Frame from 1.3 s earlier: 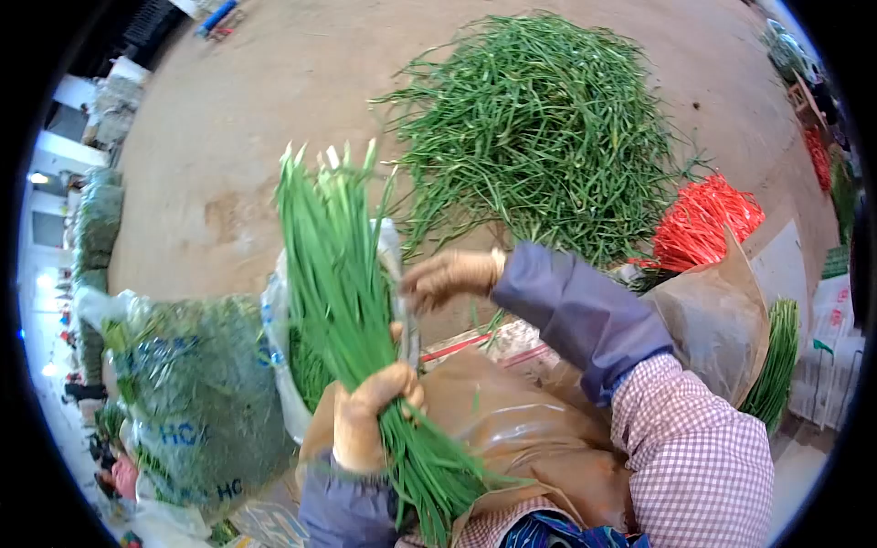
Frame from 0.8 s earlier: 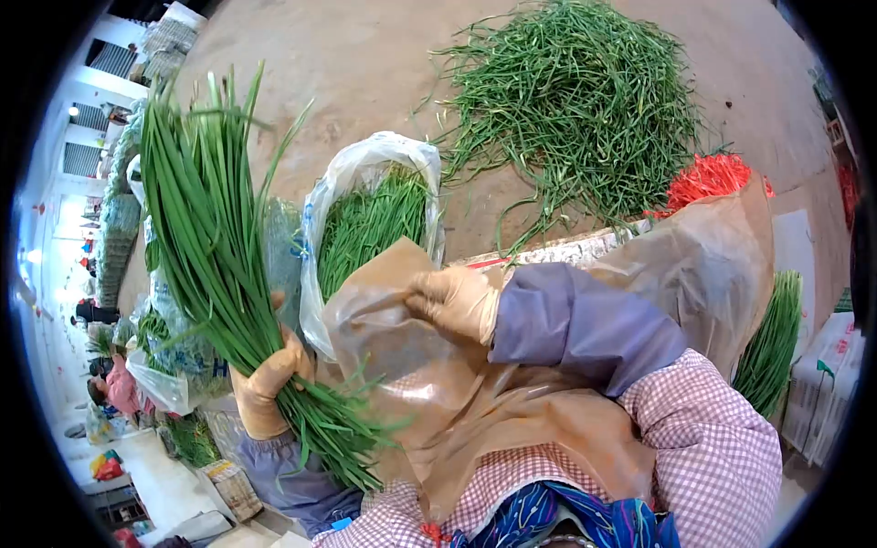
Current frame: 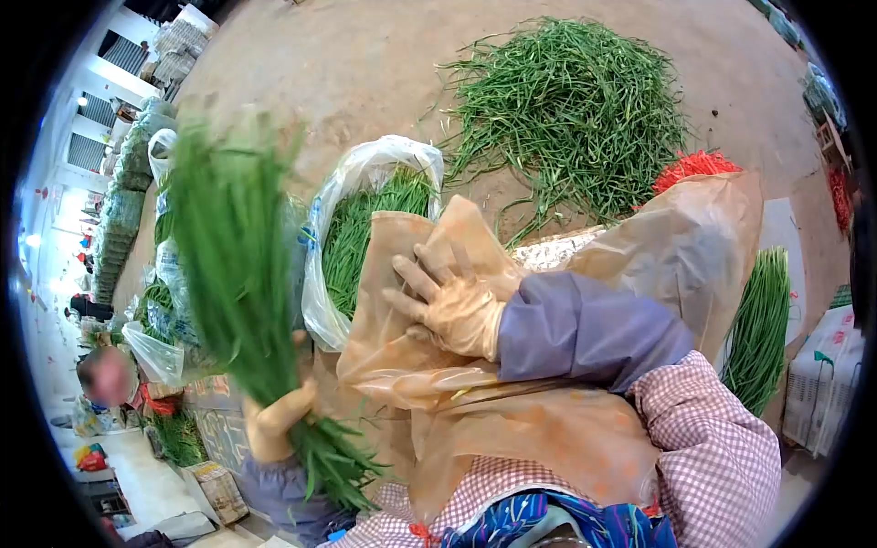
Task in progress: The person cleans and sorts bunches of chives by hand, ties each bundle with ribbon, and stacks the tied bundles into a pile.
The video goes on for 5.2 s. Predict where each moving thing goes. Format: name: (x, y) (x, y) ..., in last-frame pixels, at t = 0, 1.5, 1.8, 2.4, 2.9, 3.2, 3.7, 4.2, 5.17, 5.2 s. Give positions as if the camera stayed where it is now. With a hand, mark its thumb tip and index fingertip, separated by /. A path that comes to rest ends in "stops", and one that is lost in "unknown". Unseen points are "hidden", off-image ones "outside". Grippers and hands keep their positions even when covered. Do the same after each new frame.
small bunch of chives: (249, 301) (416, 275) (429, 273) (453, 288) (463, 308) (460, 310) (452, 315) (448, 281) (420, 267) (422, 267)
left hand: (303, 386)/(282, 335) (412, 361)/(397, 328) (419, 357)/(400, 319) (421, 369)/(400, 311) (418, 380)/(406, 311) (418, 375)/(405, 310) (410, 366)/(405, 299) (399, 356)/(381, 292) (418, 352)/(411, 328) (419, 352)/(410, 327)
right hand: (414, 336)/(396, 297) (551, 75)/(544, 88) (479, 214)/(492, 194) (489, 188)/(490, 180) (481, 275)/(463, 216) (462, 193)/(463, 207) (475, 300)/(456, 273) (539, 141)/(524, 142) (455, 319)/(454, 303) (453, 323)/(455, 312)

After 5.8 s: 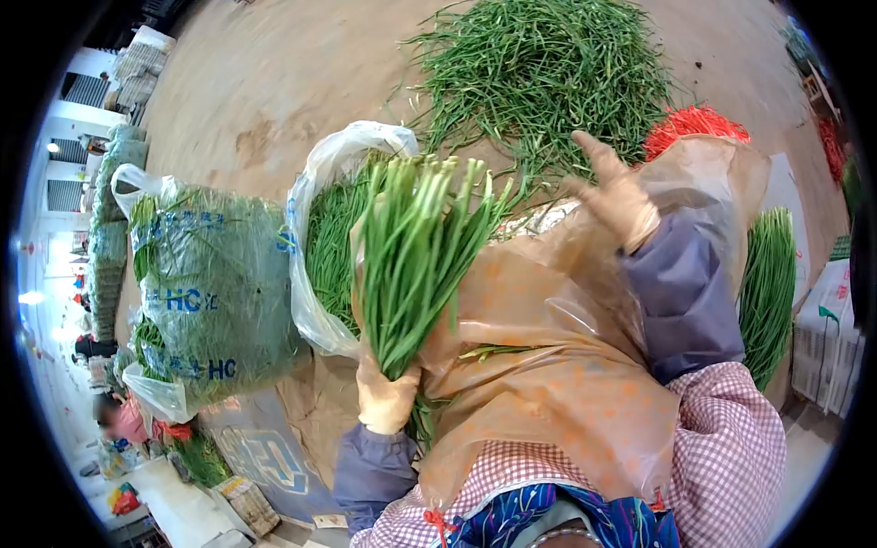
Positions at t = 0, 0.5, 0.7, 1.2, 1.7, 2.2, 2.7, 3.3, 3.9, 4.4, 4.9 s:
small bunch of chives: (411, 271) (427, 286) (430, 284) (440, 284) (435, 284) (443, 280) (502, 309) (516, 299) (499, 296) (507, 306) (509, 292)
left hand: (409, 360)/(385, 324) (424, 372)/(374, 311) (425, 370)/(375, 307) (423, 368)/(380, 313) (417, 370)/(381, 310) (423, 359)/(381, 311) (451, 439)/(451, 379) (488, 307)/(514, 276) (467, 286)/(506, 286) (486, 299)/(489, 268) (485, 300)/(494, 267)
right hand: (566, 176)/(576, 136) (468, 256)/(468, 233) (482, 280)/(482, 256) (474, 217)/(471, 213) (466, 267)/(464, 249) (569, 192)/(529, 210) (525, 179)/(468, 200) (584, 162)/(561, 167) (519, 266)/(523, 245) (482, 248)/(480, 211) (567, 175)/(568, 139)

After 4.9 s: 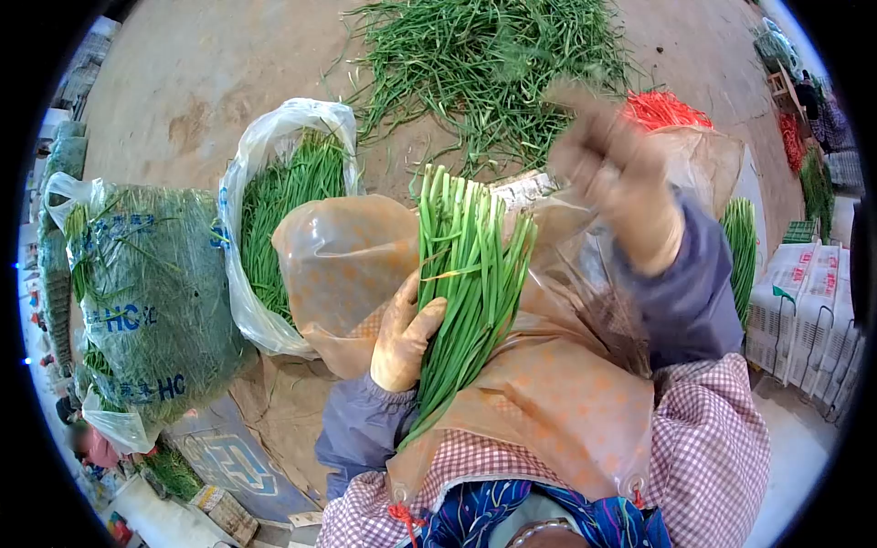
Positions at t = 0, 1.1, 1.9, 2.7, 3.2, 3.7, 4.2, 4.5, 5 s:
small bunch of chives: (466, 295) (467, 301) (467, 295) (478, 290) (476, 295) (471, 290) (479, 308) (487, 307) (535, 222)
left hand: (441, 306)/(447, 265) (476, 330)/(464, 261) (461, 320)/(461, 266) (477, 329)/(455, 269) (482, 328)/(454, 264) (462, 334)/(451, 261) (444, 246)/(458, 239) (452, 269)/(459, 259) (424, 276)/(412, 233)
right hand: (544, 172)/(545, 128) (508, 292)/(475, 287) (576, 144)/(578, 115) (559, 79)/(558, 69) (465, 219)/(465, 213) (581, 196)/(536, 179) (522, 211)/(477, 170) (488, 233)/(465, 171) (660, 47)/(647, 19)

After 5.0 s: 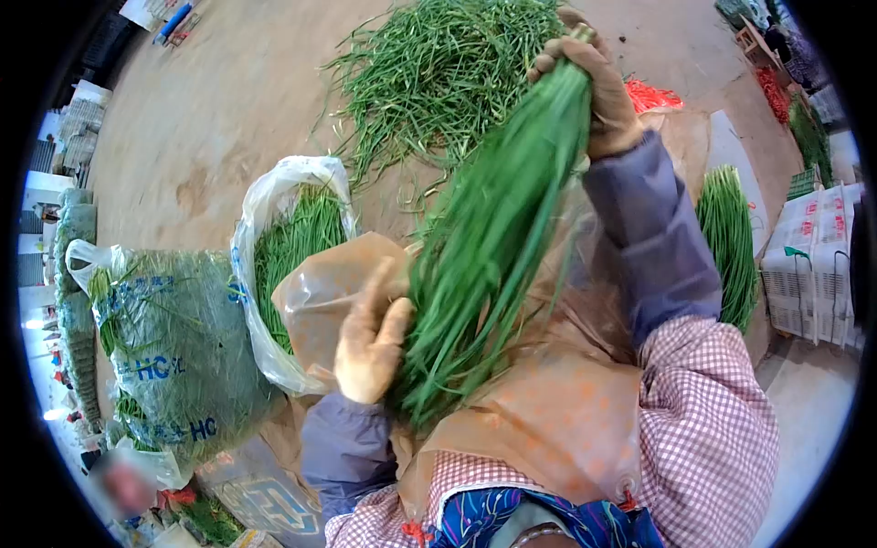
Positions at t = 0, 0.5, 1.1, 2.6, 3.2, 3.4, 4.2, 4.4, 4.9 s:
small bunch of chives: (491, 240) (512, 177) (437, 210) (740, 194) (731, 197) (730, 197) (723, 197) stops
left hand: (400, 303)/(388, 268) (503, 203)/(452, 66) (517, 224)/(484, 171) (743, 219)/(754, 222) (738, 223)/(745, 222) stops
right hand: (568, 43)/(556, 18) (453, 89)/(460, 46) (543, 139)/(545, 128) (753, 327)/(746, 327) (796, 379)/(793, 375) (789, 392)/(786, 389) (762, 316)/(758, 316) (768, 335)/(762, 336) (732, 309)/(728, 312)

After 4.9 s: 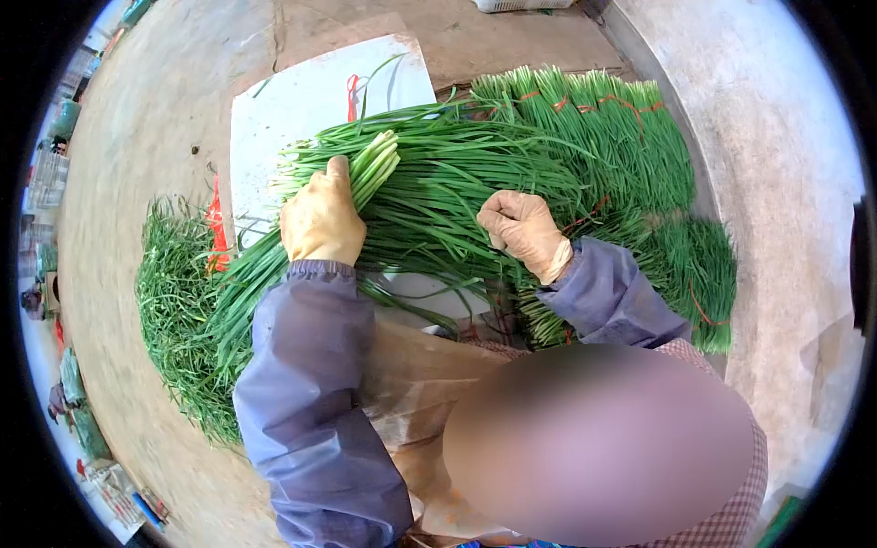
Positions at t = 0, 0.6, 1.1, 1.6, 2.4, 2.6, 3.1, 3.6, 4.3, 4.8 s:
small bunch of chives: (290, 244) (291, 245) (169, 366) (145, 512) (350, 233) hidden hidden hidden hidden hidden
large bundle of chives: (432, 189) (432, 189) (432, 189) (432, 189) (432, 189) (397, 172) (407, 180) (408, 184) (428, 194) (451, 181)
red ribbon tie: (352, 100) (352, 100) (352, 100) (352, 100) (352, 100) (352, 100) (352, 100) (352, 100) (317, 222) (328, 213)
left hand: (335, 210)/(338, 167) (335, 210)/(338, 165) (197, 356)/(154, 346) (136, 531)/(73, 444) (320, 239)/(329, 264) (328, 234)/(334, 254) (326, 243)/(331, 262) (330, 247)/(335, 249) (333, 266)/(332, 245) (345, 255)/(346, 242)
right hand: (477, 217)/(481, 223) (518, 192)/(514, 195) (136, 170)/(146, 135) (240, 541)/(115, 454) (392, 258)/(360, 171) (354, 300)/(307, 244) (339, 323)/(336, 313) (336, 337)/(335, 321) (324, 252)/(326, 252) (348, 235)/(338, 188)

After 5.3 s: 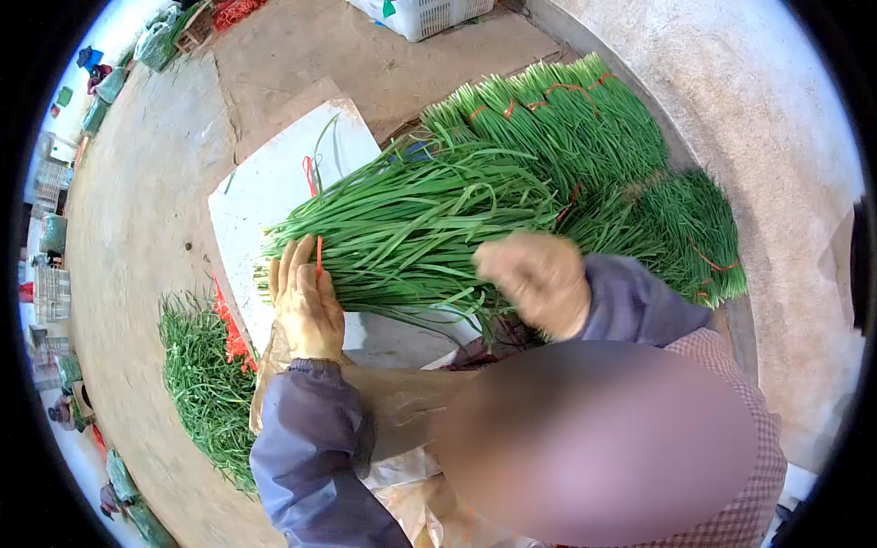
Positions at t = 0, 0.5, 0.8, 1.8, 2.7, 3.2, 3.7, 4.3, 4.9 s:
large bundle of chives: (408, 230) (406, 234) (407, 236) (401, 244) (366, 254) (377, 254) (361, 261) (359, 269) (367, 273)
red ribbon tie: (319, 260) (322, 257) (326, 255) (330, 247) (367, 227) (379, 217) (352, 214) (326, 216) (327, 213)
left hand: (323, 269)/(316, 250) (325, 270)/(319, 255) (325, 270)/(320, 256) (323, 271)/(319, 258) (322, 279)/(315, 268) (320, 279)/(313, 271) (308, 272)/(305, 264) (301, 259)/(303, 264) (303, 253)/(302, 249)
right hand: (491, 277)/(483, 256) (472, 204)/(468, 192) (541, 142)/(535, 157) (519, 263)/(520, 252) (278, 187)/(281, 182) (306, 191)/(317, 181) (290, 209)/(290, 199) (296, 238)/(295, 224) (305, 243)/(297, 240)

